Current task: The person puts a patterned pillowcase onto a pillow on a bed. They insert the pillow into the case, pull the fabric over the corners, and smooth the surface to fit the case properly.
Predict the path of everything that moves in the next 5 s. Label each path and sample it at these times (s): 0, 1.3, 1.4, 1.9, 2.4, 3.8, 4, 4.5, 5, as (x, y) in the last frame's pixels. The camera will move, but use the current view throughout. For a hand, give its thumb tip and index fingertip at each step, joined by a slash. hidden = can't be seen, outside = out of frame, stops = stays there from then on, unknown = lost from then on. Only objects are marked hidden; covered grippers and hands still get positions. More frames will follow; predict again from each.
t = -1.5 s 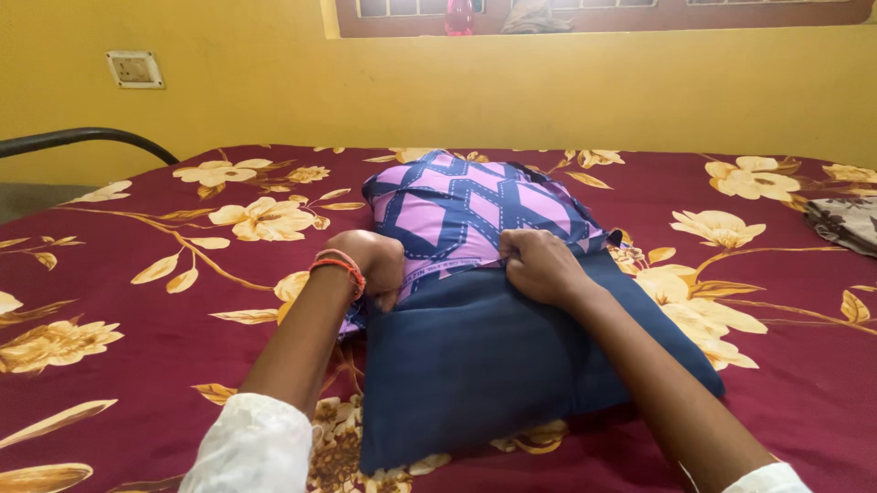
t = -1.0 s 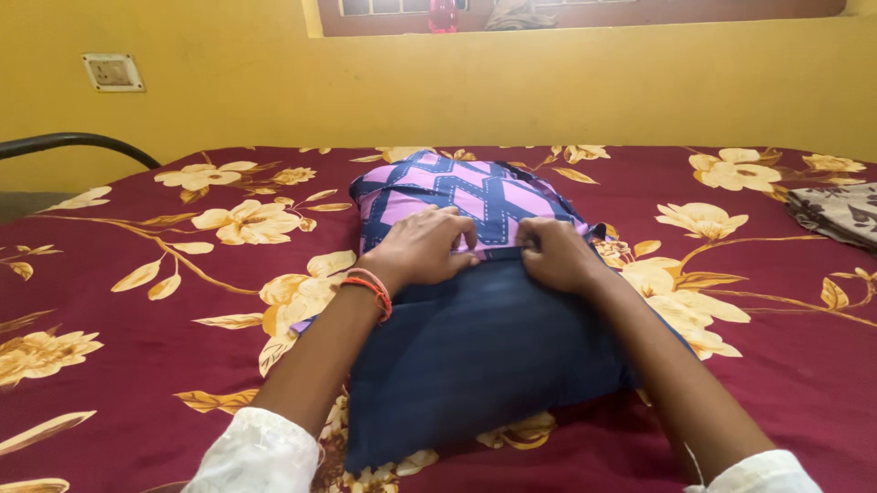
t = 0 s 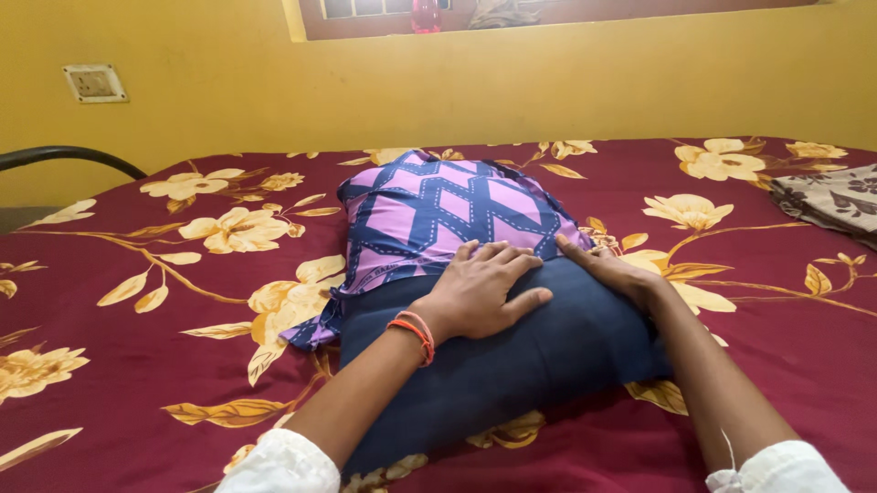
dark blue pillow: (514, 349) (633, 207) (605, 202) (511, 243) (504, 321) (554, 319) (550, 315) (494, 339) (515, 355)
purple and navy patterned pillowcase: (452, 216) (449, 60) (392, 44) (313, 251) (300, 258) (356, 270) (353, 266) (315, 257) (340, 261)
left hand: (546, 302)/(536, 259) (572, 289)/(456, 189) (558, 288)/(502, 204) (550, 371)/(569, 333) (423, 307)/(389, 264) (516, 284)/(479, 251) (493, 267)/(480, 260) (496, 247)/(505, 250) (498, 219)/(483, 221)
right hand: (561, 243)/(571, 264) (480, 166)/(481, 143) (454, 182)/(442, 145) (451, 305)/(433, 280) (489, 261)/(492, 267) (575, 239)/(627, 243) (578, 238)/(642, 258) (551, 260)/(599, 296) (536, 249)/(550, 221)

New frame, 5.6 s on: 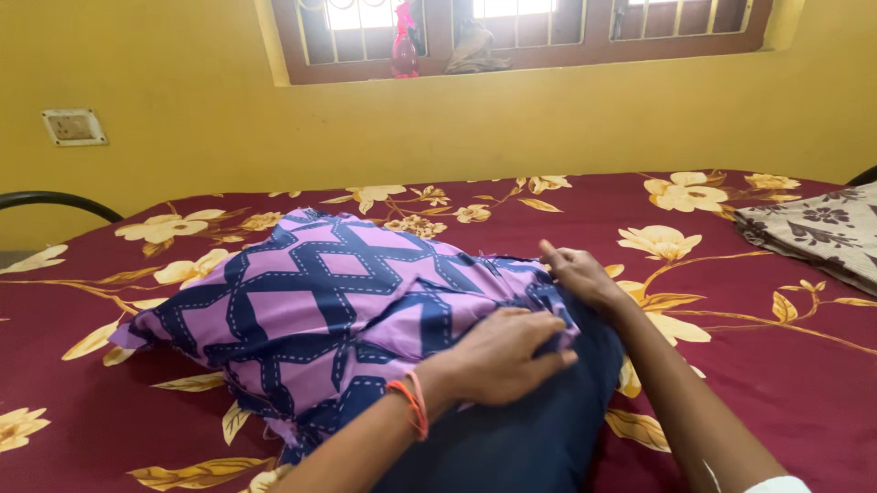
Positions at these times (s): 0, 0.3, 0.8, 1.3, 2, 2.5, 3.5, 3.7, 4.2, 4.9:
dark blue pillow: (521, 425) (522, 446) (535, 415) (534, 411) (498, 401) (503, 391) (498, 323) (498, 315) (439, 349) (442, 302)
purple and navy patterned pillowcase: (343, 308) (352, 312) (344, 310) (343, 310) (359, 322) (361, 315) (418, 236) (440, 219) (343, 289) (435, 155)
left hand: (571, 363)/(560, 343) (586, 400)/(574, 363) (516, 364)/(484, 326) (469, 414)/(441, 366) (273, 279)/(213, 267) (246, 260)/(170, 290) (478, 229)/(464, 152) (503, 254)/(463, 139) (380, 144)/(397, 138) (344, 88)/(355, 116)
right hand: (543, 246)/(542, 262) (529, 270)/(540, 261) (567, 255)/(583, 259) (535, 277)/(543, 283) (525, 284)/(534, 281) (510, 276)/(534, 263) (476, 132)/(511, 147) (529, 142)/(493, 130) (390, 226)/(387, 117) (331, 292)/(377, 185)

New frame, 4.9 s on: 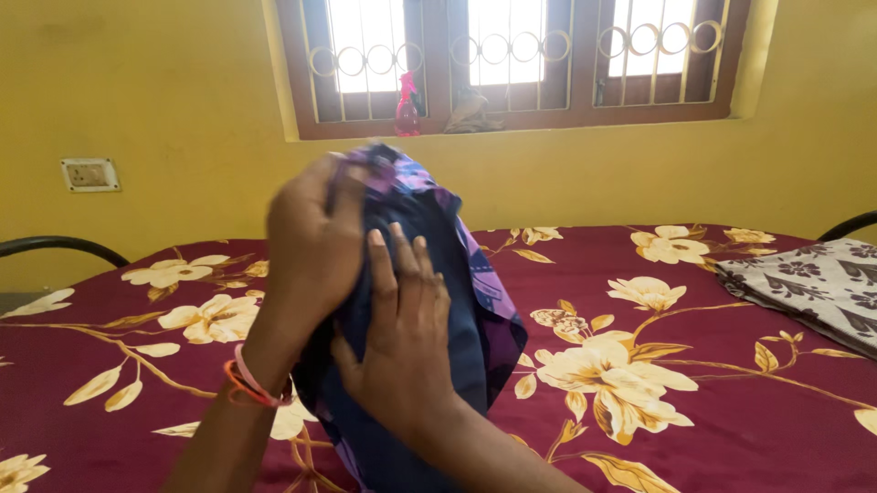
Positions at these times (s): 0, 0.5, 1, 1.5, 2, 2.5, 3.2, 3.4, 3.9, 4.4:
dark blue pillow: (438, 342) (418, 403) (405, 421) (386, 429) (312, 373) (300, 376) (300, 393) (326, 371) (471, 300) (496, 369)
purple and navy patterned pillowcase: (432, 212) (433, 231) (419, 240) (397, 244) (361, 255) (321, 265) (299, 286) (289, 281) (356, 299) (379, 308)
left hand: (356, 159)/(363, 179) (376, 175)/(362, 185) (376, 231)/(364, 199) (325, 207)/(307, 203) (233, 220)/(219, 232) (189, 268)/(152, 286) (200, 327)/(181, 356) (253, 334)/(243, 345) (349, 310)/(343, 289) (352, 342)/(344, 336)
right hand: (337, 335)/(382, 238) (358, 321)/(402, 225) (337, 342)/(375, 249) (300, 390)/(343, 264) outside/(282, 316) (298, 462)/(261, 389) (378, 435)/(373, 315) (435, 381)/(449, 300) (564, 269)/(572, 241) (581, 310)/(574, 300)

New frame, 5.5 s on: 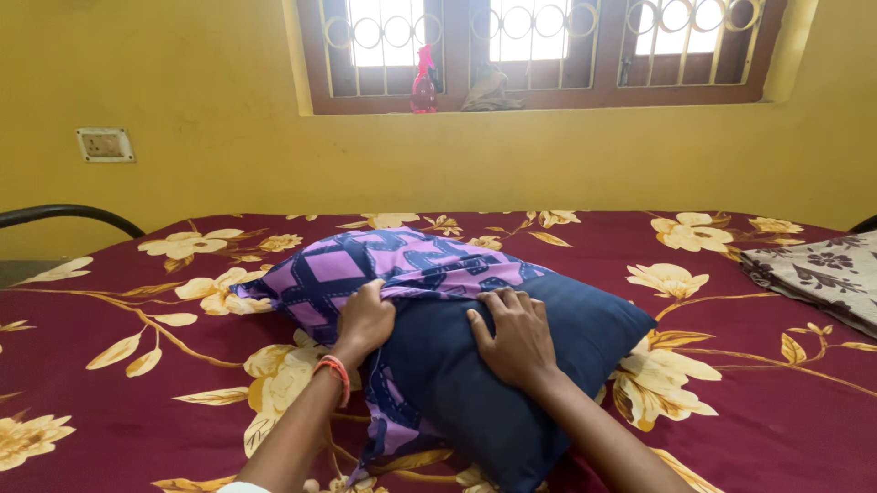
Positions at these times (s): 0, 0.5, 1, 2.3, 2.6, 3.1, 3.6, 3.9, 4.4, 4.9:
dark blue pillow: (507, 370) (520, 375) (514, 371) (491, 375) (493, 381) (511, 394) (517, 393) (517, 395) (493, 396) (491, 388)
purple and navy patterned pillowcase: (384, 274) (377, 291) (371, 296) (355, 296) (352, 295) (377, 294) (376, 295) (383, 287) (379, 289) (385, 283)
left hand: (386, 296)/(386, 283) (462, 330)/(448, 312) (468, 317)/(461, 292) (459, 299)/(455, 301) (475, 301)/(468, 307) (509, 322)/(510, 318) (504, 328)/(491, 309) (496, 320)/(495, 313) (467, 327)/(458, 301) (447, 324)/(432, 294)
right hand: (471, 314)/(482, 294) (493, 322)/(501, 301) (553, 295)/(574, 283) (569, 303)/(613, 333) (554, 304)/(572, 294) (541, 304)/(548, 264) (550, 294)/(535, 291) (551, 291)/(545, 290) (546, 305)/(541, 291) (589, 314)/(590, 336)

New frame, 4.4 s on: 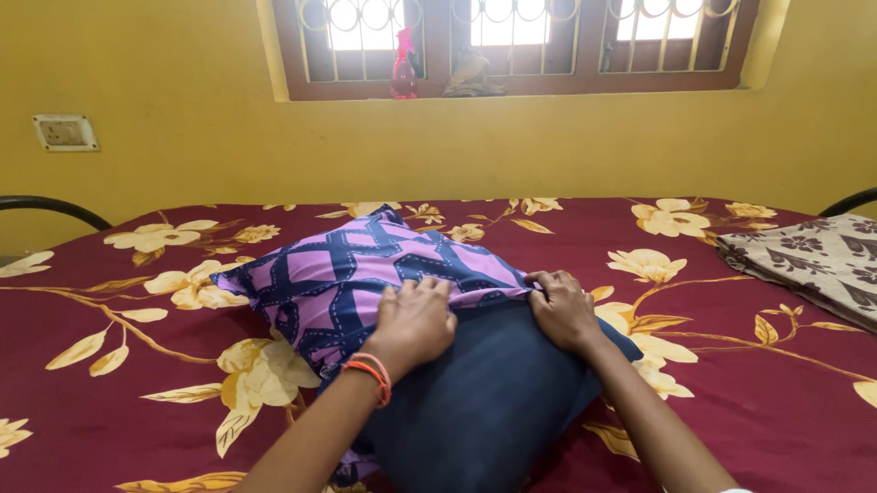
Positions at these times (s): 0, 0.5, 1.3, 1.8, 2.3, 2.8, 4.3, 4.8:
dark blue pillow: (480, 383) (478, 376) (511, 389) (488, 392) (474, 387) (486, 386) (538, 316) (566, 298)
purple and navy patterned pillowcase: (363, 277) (370, 271) (375, 280) (385, 279) (385, 274) (383, 277) (396, 265) (406, 252)
left hand: (453, 314)/(444, 288) (433, 312)/(418, 282) (504, 337)/(513, 307) (375, 279)/(360, 273) (377, 293)/(362, 273) (376, 296)/(362, 275) (353, 272)/(334, 280) (365, 227)/(415, 244)
right hand: (533, 292)/(529, 277) (577, 300)/(578, 322) (583, 299)/(597, 311) (407, 356)/(416, 311) (446, 309)/(420, 287) (395, 349)/(383, 347) (495, 254)/(496, 228) (508, 233)/(502, 202)

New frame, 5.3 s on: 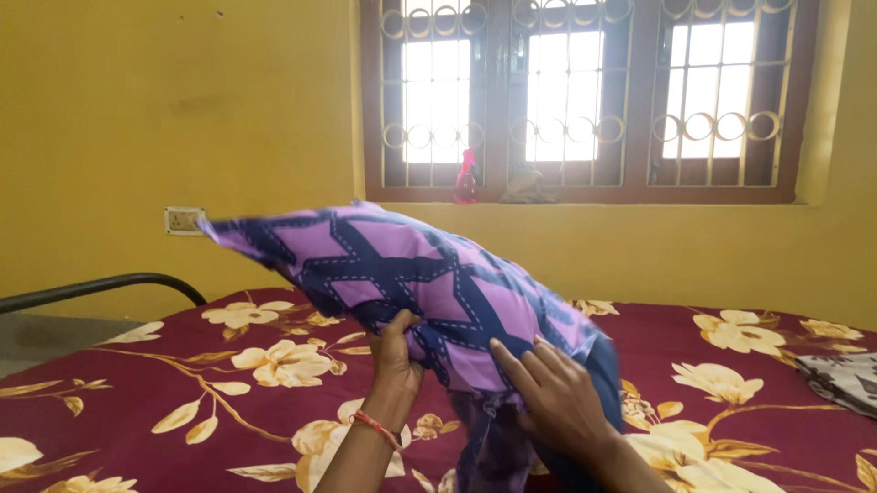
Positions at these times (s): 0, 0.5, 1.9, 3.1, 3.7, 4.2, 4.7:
dark blue pillow: (582, 411) (474, 443) hidden (206, 424) (213, 426) stops
purple and navy patterned pillowcase: (425, 294) (408, 256) (627, 378) (426, 398) (416, 399) (416, 400) (399, 391)
left hand: (414, 317)/(402, 302) (420, 311)/(380, 258) (441, 400)/(444, 364) (379, 306)/(385, 297) (526, 401)/(498, 371) (520, 391)/(498, 385) (471, 365)/(464, 351)
right hand: (524, 394)/(497, 339) (488, 362)/(517, 306) (736, 402)/(741, 392) (451, 409)/(462, 415) (614, 413)/(620, 443) (601, 421)/(607, 456) (606, 418)/(615, 449)

